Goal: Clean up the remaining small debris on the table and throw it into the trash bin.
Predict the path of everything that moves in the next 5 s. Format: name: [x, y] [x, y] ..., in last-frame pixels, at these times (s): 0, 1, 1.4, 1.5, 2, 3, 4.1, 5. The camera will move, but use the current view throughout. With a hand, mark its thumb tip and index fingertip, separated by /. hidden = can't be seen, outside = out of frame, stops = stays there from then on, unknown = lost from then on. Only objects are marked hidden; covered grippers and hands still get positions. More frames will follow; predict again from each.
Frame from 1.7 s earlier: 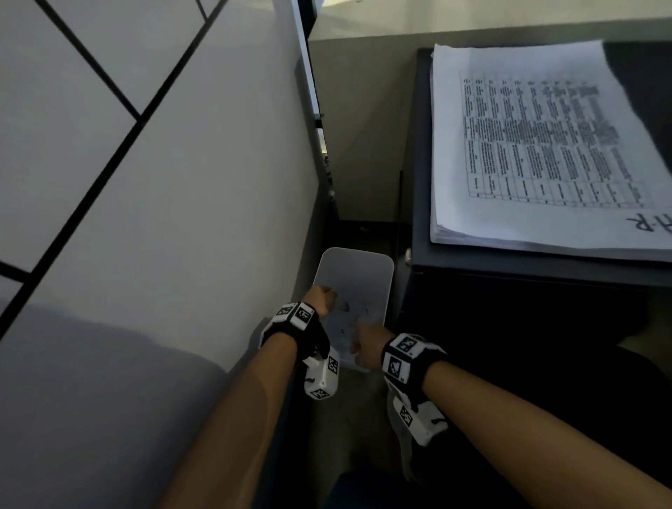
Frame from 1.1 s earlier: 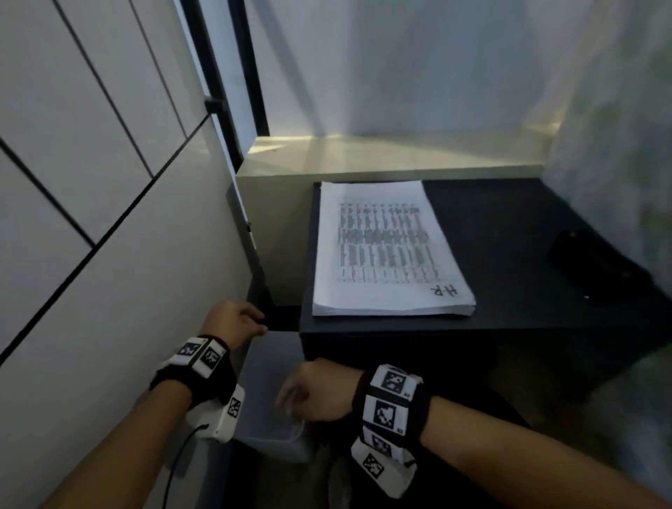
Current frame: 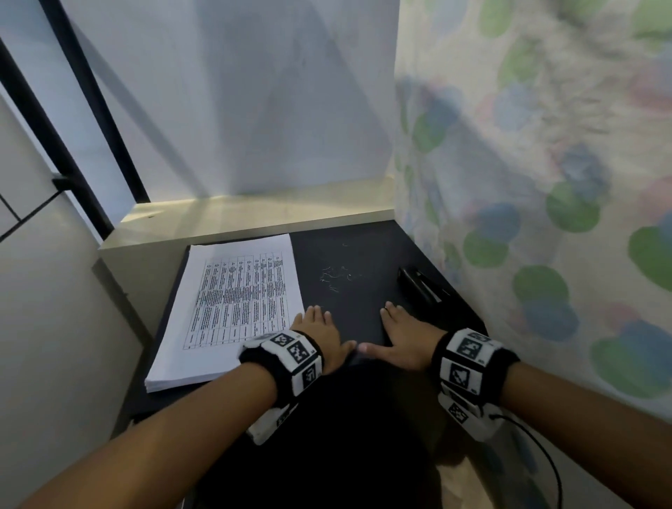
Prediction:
bunch of small staple-like debris: [335, 277] [335, 277] [335, 277] [335, 277] [335, 277] [342, 280] [353, 279] [351, 280]
left hand: [352, 338]/[324, 306] [298, 236]/[298, 245] unknown
right hand: [359, 346]/[383, 306] [351, 253]/[355, 251] [346, 251]/[347, 249] [345, 255]/[342, 250] [365, 264]/[353, 256] [351, 281]/[335, 283] [364, 278]/[360, 276] [351, 278]/[349, 281]

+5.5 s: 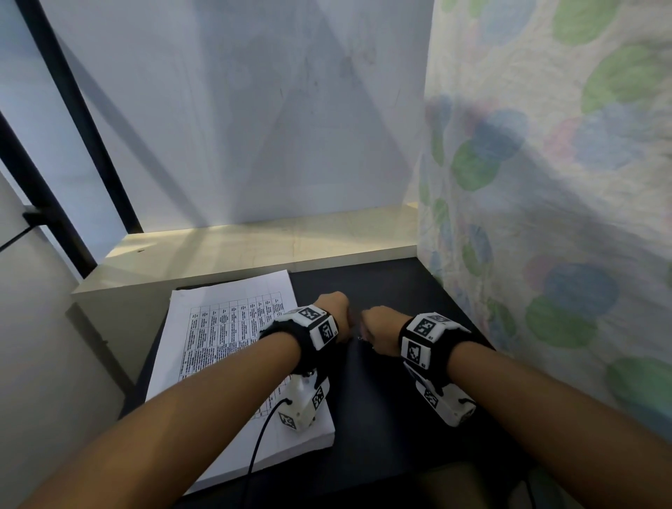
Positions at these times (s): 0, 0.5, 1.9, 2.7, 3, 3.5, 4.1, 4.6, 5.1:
bunch of small staple-like debris: [362, 337] [395, 306] [410, 298] [410, 300] [410, 300] [407, 301] [410, 298] stops
bunch of small staple-like debris: hidden [376, 339] [384, 336] [384, 336] [386, 337] [389, 341] [386, 337] [384, 334] [390, 338]
left hand: [349, 328]/[347, 323] [370, 344]/[364, 329] [384, 333]/[381, 319] [388, 318]/[379, 312] [387, 328]/[386, 322] [382, 339]/[387, 334] [386, 324]/[384, 327] [381, 319]/[374, 312] [376, 330]/[382, 334]
right hand: [371, 338]/[373, 341] [397, 300]/[399, 310] [414, 292]/[412, 299] stops

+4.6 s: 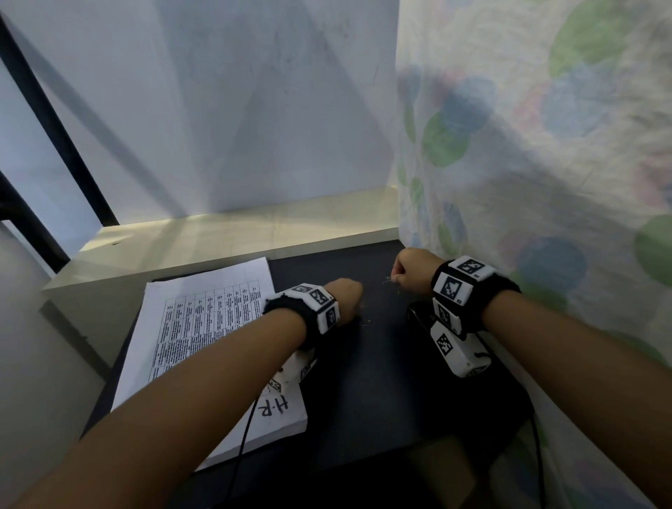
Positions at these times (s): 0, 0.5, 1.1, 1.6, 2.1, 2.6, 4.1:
bunch of small staple-like debris: [388, 278] [388, 278] [388, 280] [391, 277] [369, 290] hidden hidden
bunch of small staple-like debris: [363, 318] [368, 321] [369, 321] [333, 310] [288, 297] hidden hidden
left hand: [359, 302]/[353, 296] [354, 314]/[361, 318] [364, 314]/[362, 309] [354, 299]/[345, 295] [284, 285]/[284, 286] [17, 424]/[26, 424] outside
right hand: [393, 272]/[395, 275] [391, 272]/[392, 277] [393, 272]/[396, 277] [396, 269]/[396, 278] [374, 288]/[378, 297] [171, 365]/[202, 364] outside

